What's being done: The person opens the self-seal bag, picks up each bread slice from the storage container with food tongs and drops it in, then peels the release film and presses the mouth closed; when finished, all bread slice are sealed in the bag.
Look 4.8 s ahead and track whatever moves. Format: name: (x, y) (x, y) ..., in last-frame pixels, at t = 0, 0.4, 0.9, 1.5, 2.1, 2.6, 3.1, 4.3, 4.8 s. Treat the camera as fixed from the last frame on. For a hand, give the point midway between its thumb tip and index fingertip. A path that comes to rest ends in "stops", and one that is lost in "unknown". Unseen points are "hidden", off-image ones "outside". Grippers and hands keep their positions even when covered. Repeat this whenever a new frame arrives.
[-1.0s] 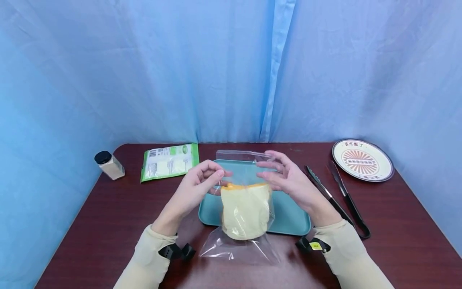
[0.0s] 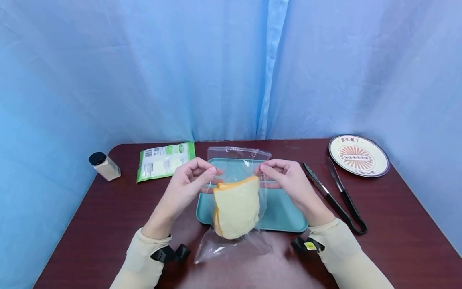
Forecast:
clear self-seal bag with bread slices: (236, 205) (233, 191) (235, 195) (235, 195) (237, 192) (238, 193) (237, 194) (239, 196) (242, 194)
left hand: (220, 171) (204, 165) (209, 168) (207, 169) (200, 169) (202, 172) (204, 172) (208, 176) (210, 175)
right hand: (262, 167) (270, 161) (272, 163) (272, 164) (276, 161) (277, 162) (282, 154) (289, 151) (294, 148)

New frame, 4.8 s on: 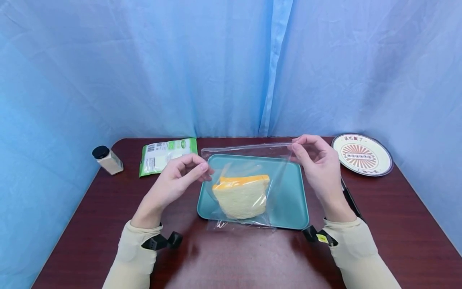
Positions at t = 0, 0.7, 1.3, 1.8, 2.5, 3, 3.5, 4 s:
clear self-seal bag with bread slices: (243, 190) (243, 190) (246, 193) (247, 194) (249, 196) stops
thin release film strip: (248, 146) (251, 145) (255, 150) (259, 150) (267, 155) (266, 155) (278, 153) (274, 165)
left hand: (212, 170) (218, 166) (223, 169) (223, 169) (228, 171) (241, 184) (241, 187) (242, 188)
right hand: (296, 145) (290, 142) (289, 145) (298, 140) (304, 137) (306, 139) (322, 133) (302, 140)

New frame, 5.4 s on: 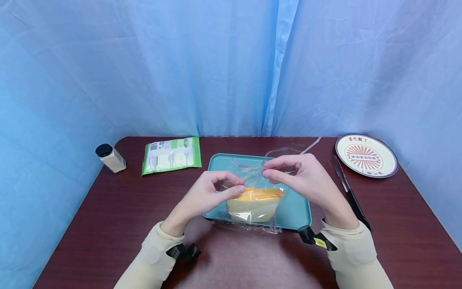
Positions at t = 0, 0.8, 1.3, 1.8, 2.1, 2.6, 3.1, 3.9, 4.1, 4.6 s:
clear self-seal bag with bread slices: (253, 197) (253, 197) (251, 205) (243, 199) (243, 198) (244, 198) (243, 196) (242, 196) (244, 197) (247, 199)
thin release film strip: (284, 161) (294, 155) (337, 154) (353, 147) (327, 143) (318, 151) (317, 185) stops
left hand: (247, 188) (247, 189) (240, 187) (234, 185) stops
right hand: (268, 173) (293, 162) (316, 148) (322, 138) (318, 141) (315, 149) (320, 142) (350, 133) (330, 142) (285, 166)

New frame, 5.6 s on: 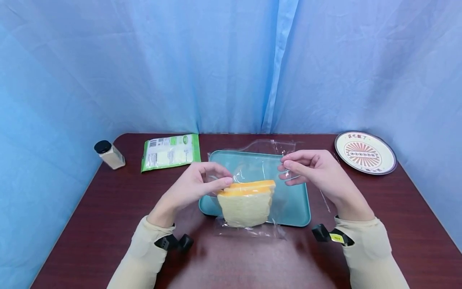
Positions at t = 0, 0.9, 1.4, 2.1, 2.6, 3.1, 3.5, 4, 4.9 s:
left hand: (234, 180) (215, 167) (215, 163) (219, 161) (220, 163) (218, 160) (216, 158) (221, 170) (224, 181)
right hand: (286, 164) (292, 166) (295, 163) (301, 158) (302, 160) (304, 158) (303, 157) (308, 159) (242, 176)

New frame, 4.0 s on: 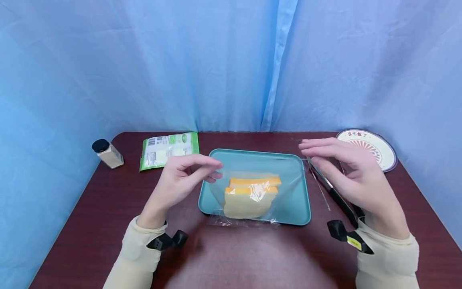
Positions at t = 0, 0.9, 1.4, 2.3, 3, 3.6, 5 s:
clear self-seal bag with bread slices: (250, 192) (251, 197) (249, 197) (249, 197) (249, 198) (249, 201) (235, 195)
left hand: (221, 169) (224, 180) (219, 169) (226, 175) (230, 179) (232, 180) (215, 171)
right hand: (309, 157) (242, 175) (240, 179) (238, 177) (238, 180) (238, 187) (265, 185)

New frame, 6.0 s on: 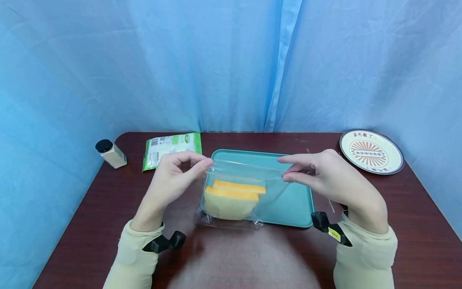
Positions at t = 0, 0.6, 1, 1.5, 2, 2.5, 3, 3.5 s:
clear self-seal bag with bread slices: (235, 193) (239, 194) (239, 194) (236, 190) (222, 194) (178, 216) (163, 220) (160, 222)
left hand: (214, 166) (222, 168) (220, 168) (212, 163) (193, 167) (156, 179) (152, 179) (155, 183)
right hand: (285, 173) (280, 179) (281, 178) (286, 173) (275, 173) (223, 185) (203, 179) (200, 184)

